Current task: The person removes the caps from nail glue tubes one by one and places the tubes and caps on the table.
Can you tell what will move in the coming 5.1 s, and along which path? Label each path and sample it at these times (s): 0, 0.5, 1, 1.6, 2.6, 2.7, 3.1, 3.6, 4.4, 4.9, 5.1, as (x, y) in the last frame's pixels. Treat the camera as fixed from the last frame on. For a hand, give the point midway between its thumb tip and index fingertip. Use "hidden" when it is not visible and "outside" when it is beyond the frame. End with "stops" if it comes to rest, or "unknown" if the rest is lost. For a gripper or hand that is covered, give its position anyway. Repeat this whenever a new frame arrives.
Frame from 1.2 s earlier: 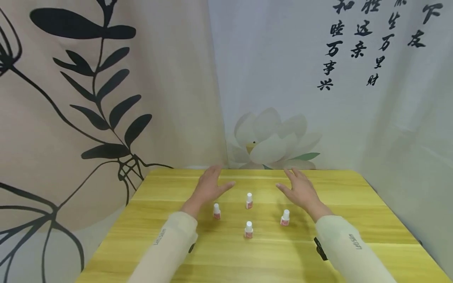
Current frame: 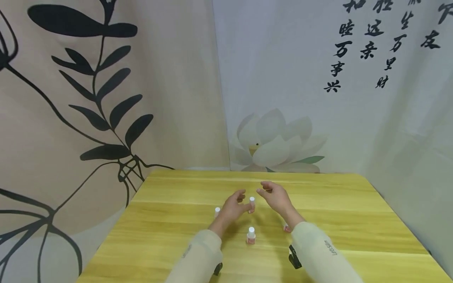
left hand: (245, 196) (246, 202) (247, 205) (248, 207) stops
right hand: (255, 186) (250, 191) (247, 195) (247, 198) stops

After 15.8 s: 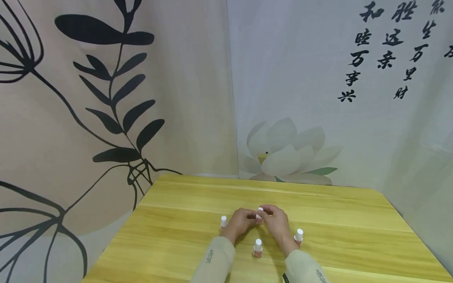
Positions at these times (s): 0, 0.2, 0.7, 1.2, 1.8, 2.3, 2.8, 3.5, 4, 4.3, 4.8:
white nail glue cap with brush: (260, 210) (260, 210) (260, 207) (263, 206) (267, 206) (270, 207) (272, 211) (274, 210) (277, 207) stops
right hand: (255, 208) (255, 208) (255, 207) (256, 205) (262, 205) (265, 207) (267, 210) (269, 211) (271, 208) stops

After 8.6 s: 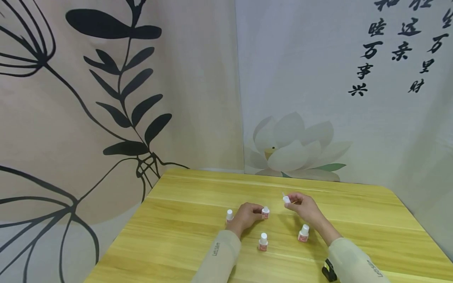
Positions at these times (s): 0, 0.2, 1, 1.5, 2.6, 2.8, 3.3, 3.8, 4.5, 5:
white nail glue cap with brush: (287, 200) (287, 200) (287, 199) (288, 198) (295, 204) (296, 207) (295, 210) stops
right hand: (281, 201) (281, 202) (281, 201) (283, 199) (288, 206) (290, 208) (289, 213) stops

